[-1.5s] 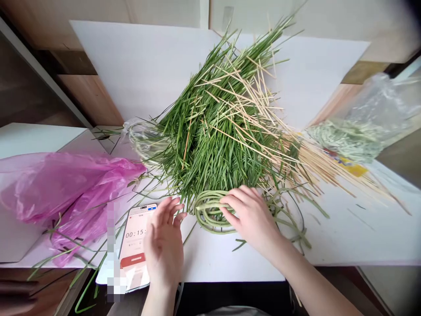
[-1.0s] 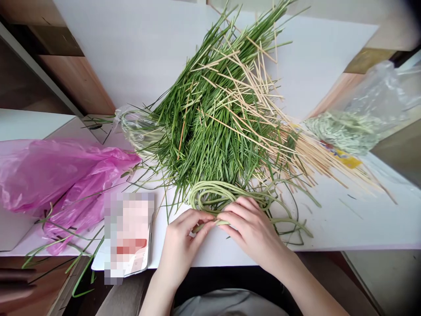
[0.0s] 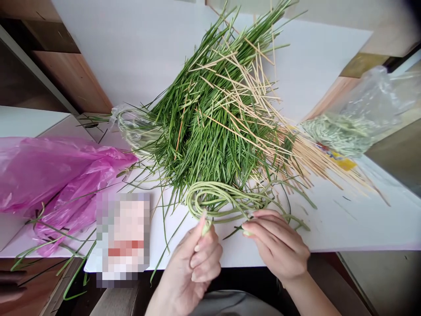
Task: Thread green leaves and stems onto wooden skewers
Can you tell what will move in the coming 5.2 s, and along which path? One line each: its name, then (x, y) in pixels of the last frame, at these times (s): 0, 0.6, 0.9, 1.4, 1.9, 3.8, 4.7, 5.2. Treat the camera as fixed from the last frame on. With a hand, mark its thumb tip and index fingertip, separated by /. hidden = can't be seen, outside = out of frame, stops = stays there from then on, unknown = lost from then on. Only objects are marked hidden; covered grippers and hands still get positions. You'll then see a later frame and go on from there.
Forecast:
pale green long bean: (249, 232) (233, 222) (231, 223) (231, 221) (228, 227) (245, 216) (219, 226) (229, 219)
short bean piece: (207, 228) (214, 232) stops
left hand: (208, 217)/(203, 247) (214, 230)/(213, 221) (227, 230)/(225, 222) (217, 223)/(215, 223) (221, 229)/(219, 229) unknown
right hand: (247, 225)/(239, 228) (229, 220)/(224, 213) (233, 219)/(222, 215) (232, 221)/(232, 222) (227, 227)/(225, 227) (248, 208)/(241, 199) (227, 222)/(221, 231) (230, 226)/(224, 214)

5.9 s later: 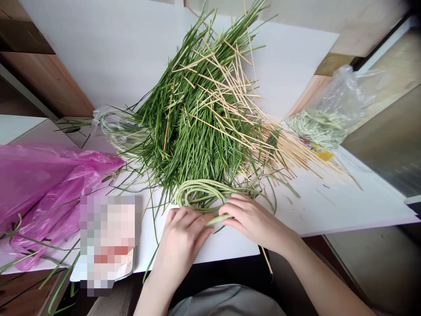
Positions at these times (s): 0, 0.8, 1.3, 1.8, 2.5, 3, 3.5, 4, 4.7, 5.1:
pale green long bean: (220, 219) (230, 237) (268, 191) (218, 215) (216, 213) (216, 228) (237, 247) (232, 223) (210, 212) (217, 222)
left hand: (211, 227)/(215, 215) (226, 233)/(220, 254) (205, 214)/(207, 239) (217, 216)/(217, 206) (206, 216)/(205, 216) (220, 231)/(214, 241) (208, 235)/(187, 268) (200, 209)/(201, 198) (206, 214)/(206, 209) (217, 224)/(213, 233)
right hand: (223, 221)/(224, 221) (230, 228)/(233, 227) (261, 193)/(261, 194) (223, 217)/(214, 217) (218, 217)/(220, 222) (220, 224)/(229, 241) (248, 233)/(250, 245) (229, 225)/(216, 206) (218, 213)/(216, 221) (216, 216)/(231, 231)

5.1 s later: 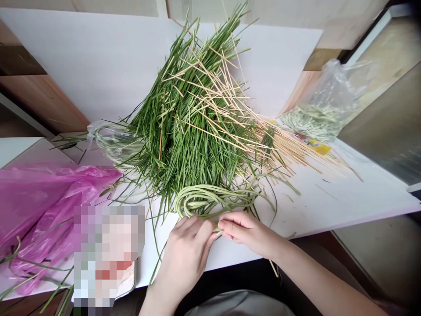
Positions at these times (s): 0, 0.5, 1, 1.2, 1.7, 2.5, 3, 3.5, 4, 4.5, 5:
pale green long bean: (216, 229) (229, 239) (226, 227) (221, 228) hidden hidden hidden hidden hidden hidden hidden
curved pale green long bean: (203, 186) (203, 186) (203, 186) (203, 186) (209, 188) (203, 150) (178, 49) (241, 78) (261, 119) (264, 125) (264, 172)
left hand: (216, 232)/(213, 241) (224, 232)/(216, 256) (198, 218)/(198, 220) (200, 222)/(202, 219) (192, 215)/(193, 215) (183, 211)/(178, 199) (186, 211)/(182, 200) (186, 210)/(162, 185) (210, 234)/(214, 212) (218, 227)/(218, 235) (201, 217)/(202, 214)
right hand: (214, 223)/(231, 238) (228, 236)/(239, 253) (221, 228)/(226, 232) (216, 231)/(214, 223) (211, 193)/(212, 195) (211, 149)/(209, 152) (212, 39)/(202, 48) (250, 74)/(251, 81) (264, 126)/(266, 132) (270, 136)/(272, 139) (297, 166)/(300, 174)

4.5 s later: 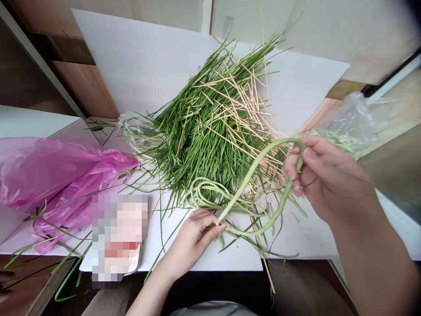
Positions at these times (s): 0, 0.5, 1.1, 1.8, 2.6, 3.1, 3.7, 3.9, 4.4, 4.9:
curved pale green long bean: (289, 140) (277, 184) (281, 210) (281, 209) (276, 209) (269, 210) (266, 211) (266, 211) (267, 212) (266, 216)
left hand: (226, 227)/(224, 235) (211, 215)/(212, 212) (210, 218)/(208, 199) (203, 216)/(199, 215) (148, 189)/(193, 195) (206, 221)/(207, 207) (203, 217)/(203, 215) (204, 217)/(204, 214) (205, 217)/(206, 217) (218, 227)/(218, 227)
right hand: (295, 151)/(296, 154) (311, 185)/(312, 193) (223, 209)/(221, 212) (227, 210)/(225, 213) (226, 210)/(221, 213) (213, 215)/(210, 216) (215, 218)/(211, 216) (213, 218)/(210, 218) (217, 215)/(211, 220) (222, 224)/(214, 223)

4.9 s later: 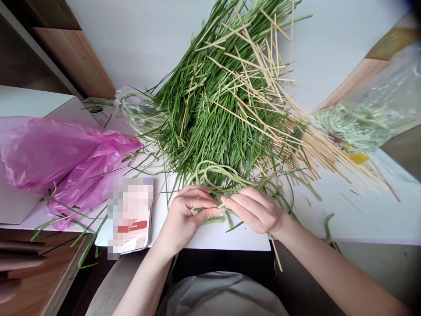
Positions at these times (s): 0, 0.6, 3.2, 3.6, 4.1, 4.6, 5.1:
curved pale green long bean: (282, 200) (289, 206) (256, 175) (239, 179) (233, 181) (230, 182) (302, 199)
right hand: (229, 206)/(221, 206) (229, 203)/(224, 199) (232, 157)/(226, 157) (229, 176)/(220, 165) (223, 189)/(213, 153) (234, 181)/(229, 190) (233, 183)/(238, 196)

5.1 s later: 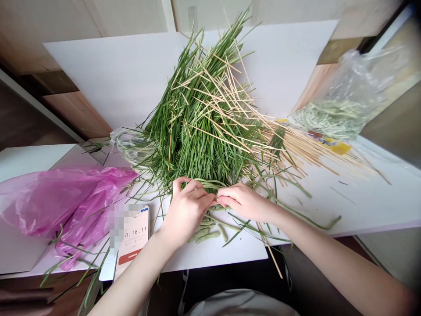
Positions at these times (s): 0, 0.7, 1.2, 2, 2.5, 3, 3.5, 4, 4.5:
curved pale green long bean: (280, 204) (298, 210) (287, 206) (283, 205) (283, 205) (285, 205) (289, 206) (294, 222) (293, 227)
left hand: (215, 199)/(216, 202) (225, 231)/(221, 232) (150, 195)/(194, 193) (227, 216)/(220, 196) (214, 212)/(214, 207) (219, 209)/(223, 206) (242, 231)/(240, 253) unknown
right hand: (218, 198)/(225, 210) (234, 206)/(240, 208) (226, 215)/(232, 220) (222, 214)/(211, 194) (226, 207)/(226, 213) (227, 205)/(237, 218) (240, 226)/(249, 234) (273, 262)/(280, 274) (247, 202)/(254, 208)

